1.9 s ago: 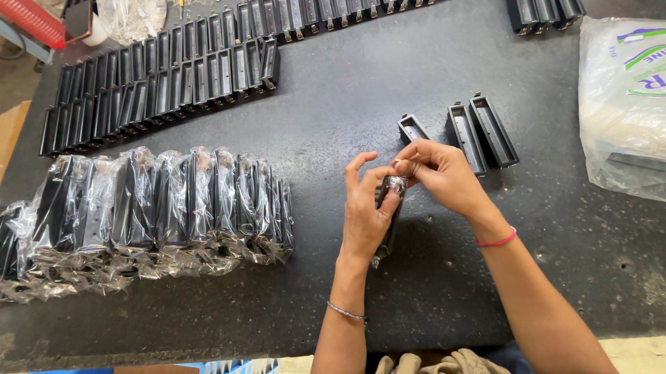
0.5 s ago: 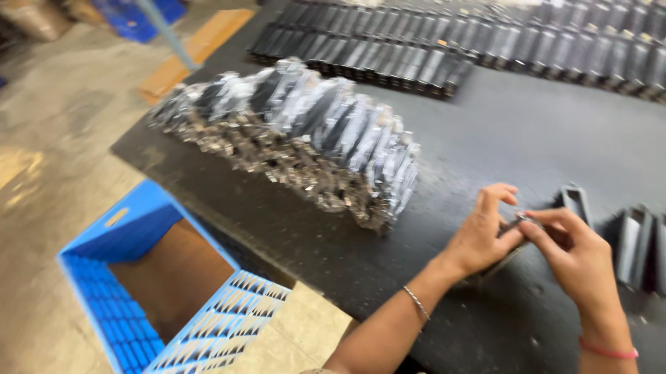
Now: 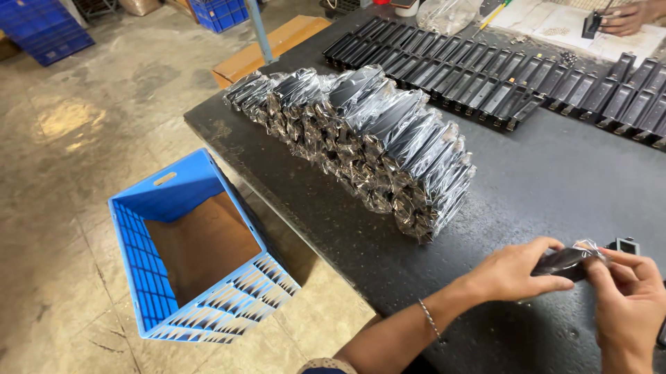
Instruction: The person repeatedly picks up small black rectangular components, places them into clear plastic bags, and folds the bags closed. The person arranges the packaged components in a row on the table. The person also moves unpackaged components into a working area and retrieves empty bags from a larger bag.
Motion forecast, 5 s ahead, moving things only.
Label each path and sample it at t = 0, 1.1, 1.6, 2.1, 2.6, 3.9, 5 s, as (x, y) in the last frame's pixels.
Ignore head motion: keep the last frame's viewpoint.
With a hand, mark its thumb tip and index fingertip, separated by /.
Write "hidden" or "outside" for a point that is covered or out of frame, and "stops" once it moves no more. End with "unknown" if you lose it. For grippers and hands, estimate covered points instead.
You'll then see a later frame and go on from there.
left hand: (572, 288)/(559, 243) (403, 92)/(394, 60) (553, 238)/(552, 212) (548, 239)/(550, 224) (546, 241)/(549, 226) outside outside
right hand: (590, 262)/(602, 255) outside outside outside outside outside outside

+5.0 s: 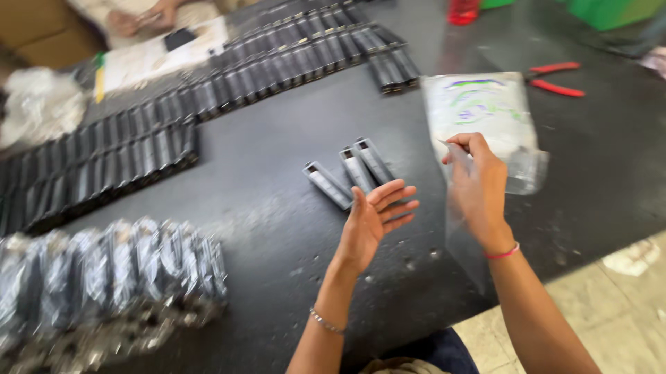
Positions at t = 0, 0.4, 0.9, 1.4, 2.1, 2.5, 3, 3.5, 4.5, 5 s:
small clear plastic bag: (465, 216) (358, 217) (328, 268) (339, 281) (332, 295) (346, 297) (325, 286) (345, 275) (336, 276) (336, 266)
left hand: (361, 190)/(402, 183) (352, 241)/(347, 222) (314, 218)/(316, 211) (307, 221)/(310, 222) (306, 223)/(306, 223) (311, 217)/(313, 226) (290, 219)/(296, 225) (296, 217)/(306, 221) (289, 219)/(294, 227) (303, 221)/(310, 225)
right hand: (455, 145)/(452, 142) (381, 154)/(382, 153) (343, 194)/(340, 183) (328, 222)/(329, 221) (325, 230)/(323, 227) (330, 215)/(333, 222) (326, 223)/(326, 225) (338, 212)/(335, 217) (364, 209)/(357, 225) (335, 248)/(331, 252)

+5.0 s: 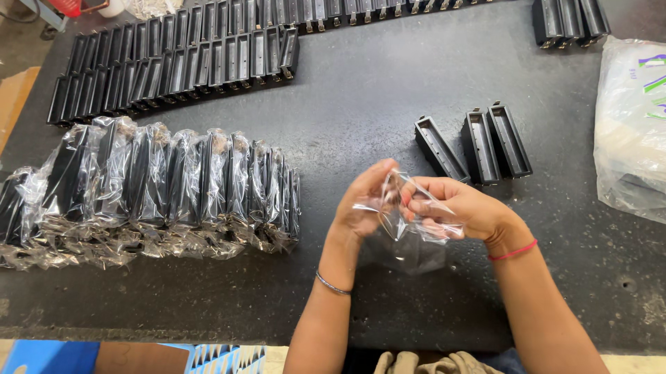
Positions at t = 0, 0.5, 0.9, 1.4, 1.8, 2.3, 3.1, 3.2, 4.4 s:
small clear plastic bag: (408, 222) (435, 200) (513, 163) (447, 188) (370, 174) (355, 165) (341, 163) (341, 163) (370, 162)
black rectangular component: (441, 151) (441, 151) (441, 151) (441, 151) (441, 151) (441, 151) (430, 145) (434, 153) (377, 165)
left hand: (386, 165)/(392, 172) (441, 200)/(443, 209) (467, 223)/(463, 234) (369, 167)/(379, 163) (327, 154)/(321, 151) (406, 205)/(391, 142) (370, 159)/(365, 141) (372, 156)/(366, 141) (429, 173)/(421, 149)
right hand: (415, 205)/(408, 207) (480, 205)/(464, 195) (469, 136)/(492, 110) (404, 183)/(416, 128) (387, 219)/(389, 164) (401, 202)/(395, 153) (433, 166)/(439, 152) (440, 159)/(445, 152) (422, 178)/(414, 182)

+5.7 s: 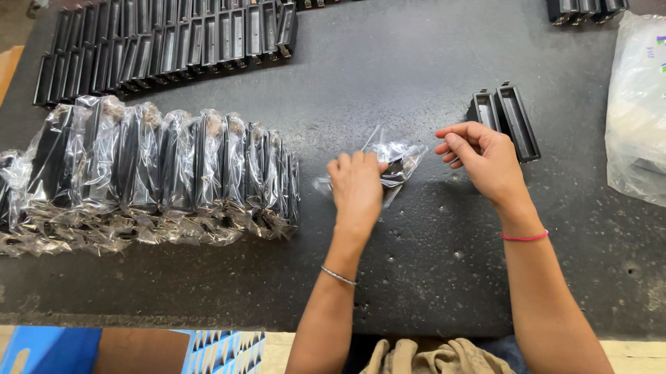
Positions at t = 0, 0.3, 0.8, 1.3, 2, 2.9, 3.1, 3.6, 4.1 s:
small clear plastic bag: (381, 171) (411, 191) (408, 195) (400, 175) (401, 179) (404, 188) (401, 187) (396, 180) (399, 176)
black rectangular component: (383, 173) (406, 194) (404, 195) (402, 177) (401, 179) (403, 189) (396, 187) (394, 179) (396, 180)
left hand: (386, 163)/(375, 166) (398, 157)/(381, 162) (400, 168)/(384, 167) (377, 139)/(377, 144) (397, 153)/(386, 152) (411, 161)/(393, 130) (409, 157)/(406, 132) (401, 153)/(391, 143) (406, 156)/(408, 141)
right hand: (449, 136)/(439, 135) (448, 141)/(440, 139) (428, 161)/(426, 160) (417, 164)/(406, 154) (418, 165)/(408, 151) (421, 169)/(405, 155) (414, 168)/(405, 146) (429, 139)/(419, 137) (440, 136)/(429, 142)

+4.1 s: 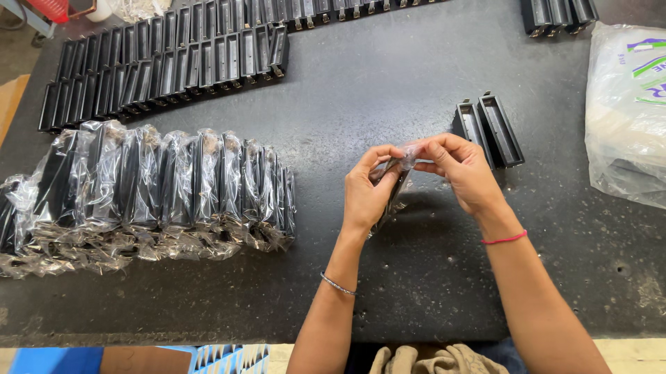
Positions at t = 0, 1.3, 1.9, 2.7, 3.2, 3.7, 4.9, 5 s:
small clear plastic bag: (392, 187) (414, 178) (411, 175) (407, 174) (417, 180) (411, 178) (397, 155) (386, 155)
black rectangular component: (389, 191) (408, 185) (407, 181) (405, 180) (414, 184) (410, 181) (397, 158) (385, 157)
left hand: (399, 167)/(399, 153) (409, 177)/(410, 158) (403, 176)/(413, 159) (404, 173)/(405, 157) (412, 177)/(415, 159) (407, 172)/(410, 157) (404, 172)/(378, 141) (392, 174)/(370, 137)
right hand: (430, 146)/(420, 152) (426, 156)/(415, 148) (422, 151)/(417, 153) (412, 170)/(406, 157) (424, 160)/(416, 158) (422, 158)/(411, 157) (405, 137)/(402, 131) (402, 137)/(395, 130)

